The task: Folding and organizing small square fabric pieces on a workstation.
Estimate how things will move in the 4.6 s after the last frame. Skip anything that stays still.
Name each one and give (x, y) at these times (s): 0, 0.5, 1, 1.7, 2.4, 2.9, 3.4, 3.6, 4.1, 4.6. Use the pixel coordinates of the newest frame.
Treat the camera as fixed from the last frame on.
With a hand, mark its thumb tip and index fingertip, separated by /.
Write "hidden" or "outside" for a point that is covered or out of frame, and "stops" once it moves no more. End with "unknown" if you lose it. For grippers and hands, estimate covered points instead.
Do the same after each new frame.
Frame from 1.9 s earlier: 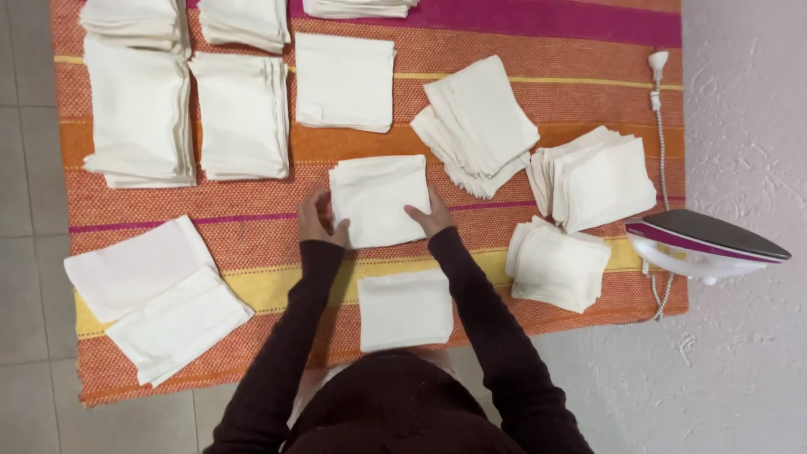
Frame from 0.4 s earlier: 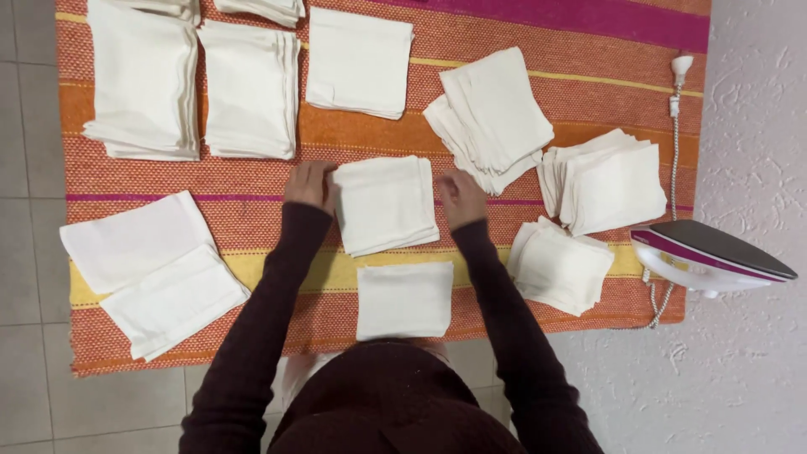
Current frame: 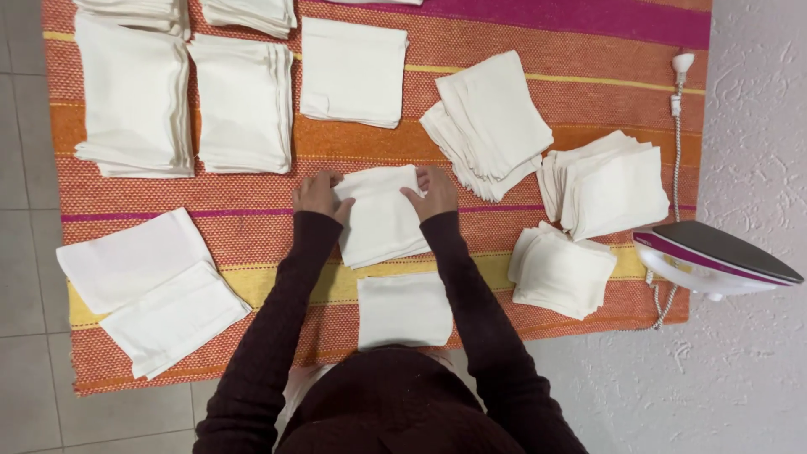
stack of white fabric squares: (381, 216) (380, 214) (379, 214) (385, 218) (392, 219) (388, 212) (391, 215) (389, 215) (360, 67) (360, 62)
left hand: (352, 202)/(338, 184) (354, 203)/(339, 176) (352, 203)/(337, 169) (387, 193)/(388, 187) (397, 197)/(401, 175) (364, 195)/(357, 177) (368, 206)/(352, 186) (364, 218)/(352, 207) (326, 86)/(306, 47) (401, 105)/(396, 74)
right hand: (399, 191)/(418, 176) (401, 196)/(415, 181) (400, 192)/(399, 185) (400, 197)/(404, 181) (408, 199)/(427, 175) (418, 199)/(423, 190) (409, 211)/(426, 196) (418, 217)/(421, 200) (398, 85)/(412, 58) (459, 98)/(477, 78)

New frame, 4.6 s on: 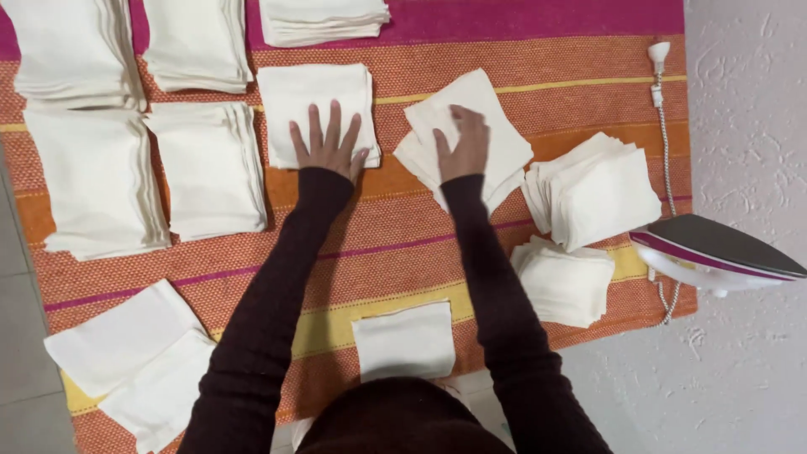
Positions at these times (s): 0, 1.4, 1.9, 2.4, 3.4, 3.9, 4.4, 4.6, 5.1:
stack of white fabric squares: (319, 113) (318, 133) stops
stack of white fabric pieces: (469, 132) (374, 279) (353, 294) (347, 295) stops
left hand: (368, 150)/(358, 119) (337, 290)/(331, 272) (314, 279)/(295, 262) (303, 285)/(292, 278) (312, 300)/(303, 305) (317, 277)/(300, 267) (317, 288)/(308, 285) (327, 299)/(318, 292) (323, 272)/(311, 268)
right hand: (427, 134)/(442, 112) (441, 256)/(432, 237) (390, 276)/(392, 258) (341, 289)/(332, 289) (337, 286)/(330, 291) (343, 291)/(336, 292) (349, 290)/(339, 295) (347, 290)/(329, 283) (344, 287)/(334, 287)

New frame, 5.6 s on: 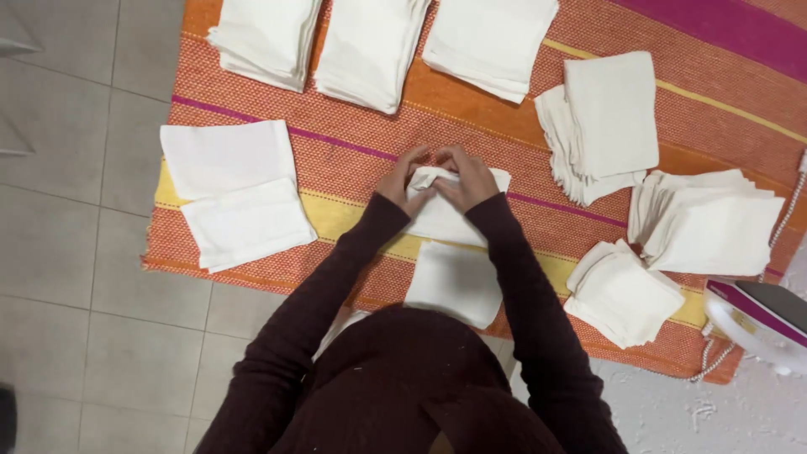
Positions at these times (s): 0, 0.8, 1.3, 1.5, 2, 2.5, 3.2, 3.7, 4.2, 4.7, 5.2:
stack of white fabric pieces: (454, 206) (469, 192) stops
single white fabric piece: (610, 113) (610, 113) (616, 113) (620, 113) (521, 199) (534, 252) (458, 200) (461, 196) (455, 192) (457, 187) (449, 228)
left hand: (436, 198)/(429, 150) (473, 205)/(485, 179) (471, 208)/(486, 177) (491, 216)/(497, 185) (503, 176)/(494, 171) (527, 252)/(510, 213) (440, 204)/(419, 206) (420, 190)/(413, 169) (432, 181)/(415, 166) (438, 197)/(429, 155) (408, 229)/(405, 200)
right hand: (438, 186)/(440, 163) (502, 183)/(505, 177) (600, 172)/(607, 169) (639, 159)/(644, 157) (534, 249)/(541, 246) (555, 247)/(563, 218) (496, 212)/(501, 200) (500, 202)/(518, 190) (483, 203)/(499, 196) (492, 190)/(505, 189) (511, 254)/(518, 235)

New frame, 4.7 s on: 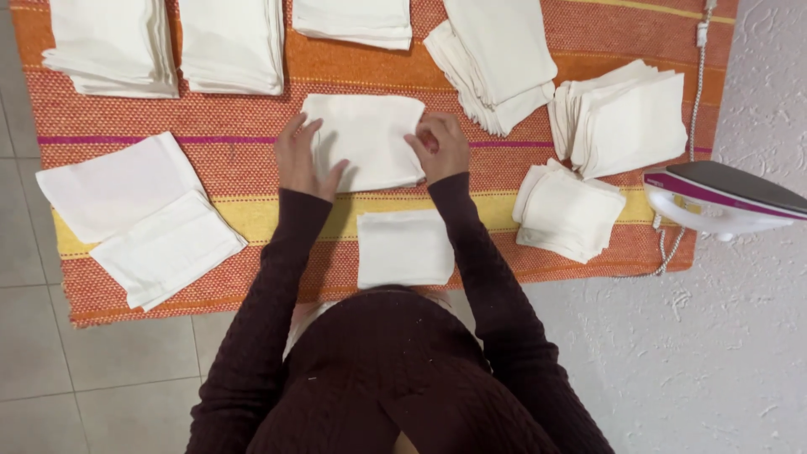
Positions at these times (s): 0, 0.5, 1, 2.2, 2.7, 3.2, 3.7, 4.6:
stack of white fabric pieces: (366, 143) (366, 143) (366, 143) (366, 143) (371, 147) (377, 155) (378, 138) (384, 138)
single white fabric piece: (364, 143) (358, 190) (336, 278) (307, 266) stops
white fabric square: (405, 250) (405, 250) (418, 247) (438, 238) stops
left hand: (347, 157)/(319, 115) (322, 196)/(310, 168) (289, 271)/(304, 276) (343, 179)/(326, 149) (371, 137)/(364, 108) (382, 154)/(376, 143) (393, 193)/(392, 192) (389, 160)/(391, 156)
right hand: (403, 136)/(415, 131) (424, 189)/(425, 167) (413, 268)/(405, 273) (468, 228)/(479, 219) (471, 230)/(477, 224) (474, 231)/(478, 224) (477, 227)/(483, 223) (423, 191)/(423, 175)

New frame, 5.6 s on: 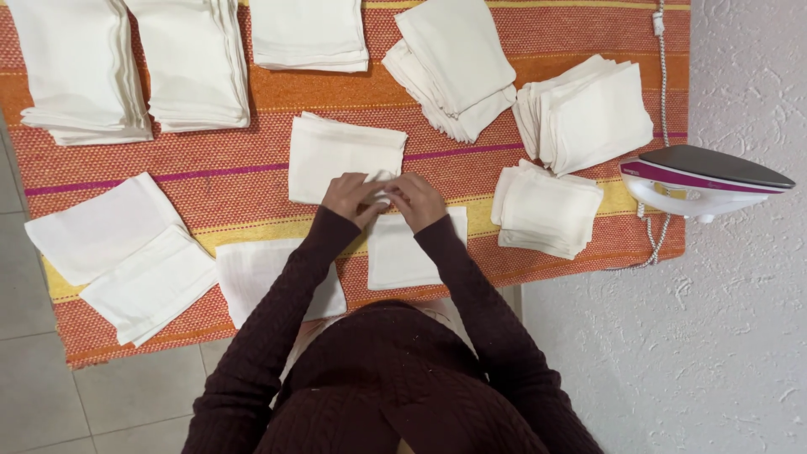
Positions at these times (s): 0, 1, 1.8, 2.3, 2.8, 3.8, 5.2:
stack of white fabric squares: (309, 32) (309, 32) (309, 32) (309, 32) (309, 32) (309, 32) outside
stack of white fabric pieces: (345, 160) (346, 161) (345, 166) (345, 166) (345, 166) (333, 150) (330, 151)
white fabric square: (410, 250) (410, 250) (417, 253) (415, 256) (356, 182) (334, 148) hidden
left hand: (380, 199)/(385, 189) (369, 184)/(366, 181) (380, 209)/(386, 188) (394, 230)/(397, 229) (320, 166)/(318, 154) (311, 144)/(288, 134) (313, 23)/(308, 17)
right hand: (390, 199)/(389, 192) (385, 249)/(389, 241) (401, 268)/(404, 263) (411, 276)/(419, 261) (394, 192)/(397, 176) (367, 143)/(377, 126) (378, 139)/(379, 136)

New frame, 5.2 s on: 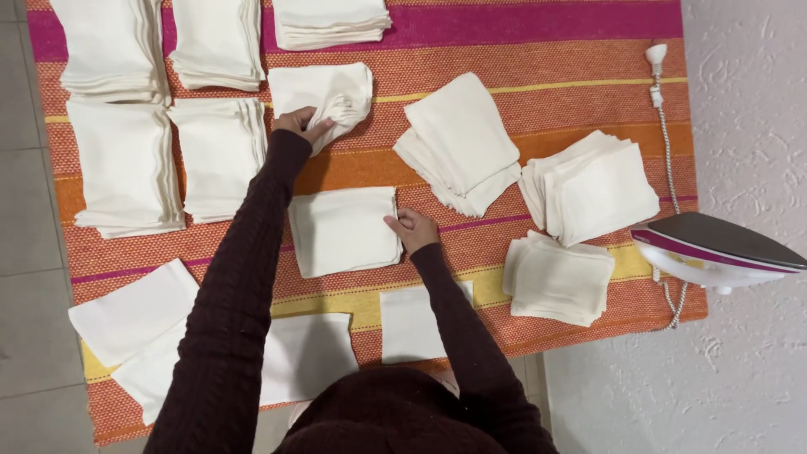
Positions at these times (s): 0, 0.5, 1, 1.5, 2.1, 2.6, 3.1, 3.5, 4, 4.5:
stack of white fabric pieces: (345, 231) (345, 231) (345, 231) (345, 231) (345, 231) (348, 230) (353, 208) (343, 192) (349, 195) (337, 190)
left hand: (331, 122)/(327, 116) (323, 119)/(326, 119) (317, 117)/(322, 120) (338, 111)/(344, 124) (345, 86)/(334, 52) (366, 181)/(359, 150) (324, 204)/(313, 185) (336, 190)/(328, 165) (321, 183)/(309, 155) (352, 194)/(342, 157)
right hand: (391, 221)/(392, 216) (391, 220)/(392, 216) (390, 219)/(392, 217) (390, 220)/(391, 217) (388, 217)/(392, 213) (380, 213)/(385, 205) (392, 191)/(385, 179) (382, 172)/(383, 163) (377, 177)/(382, 164) (431, 245)/(436, 228)

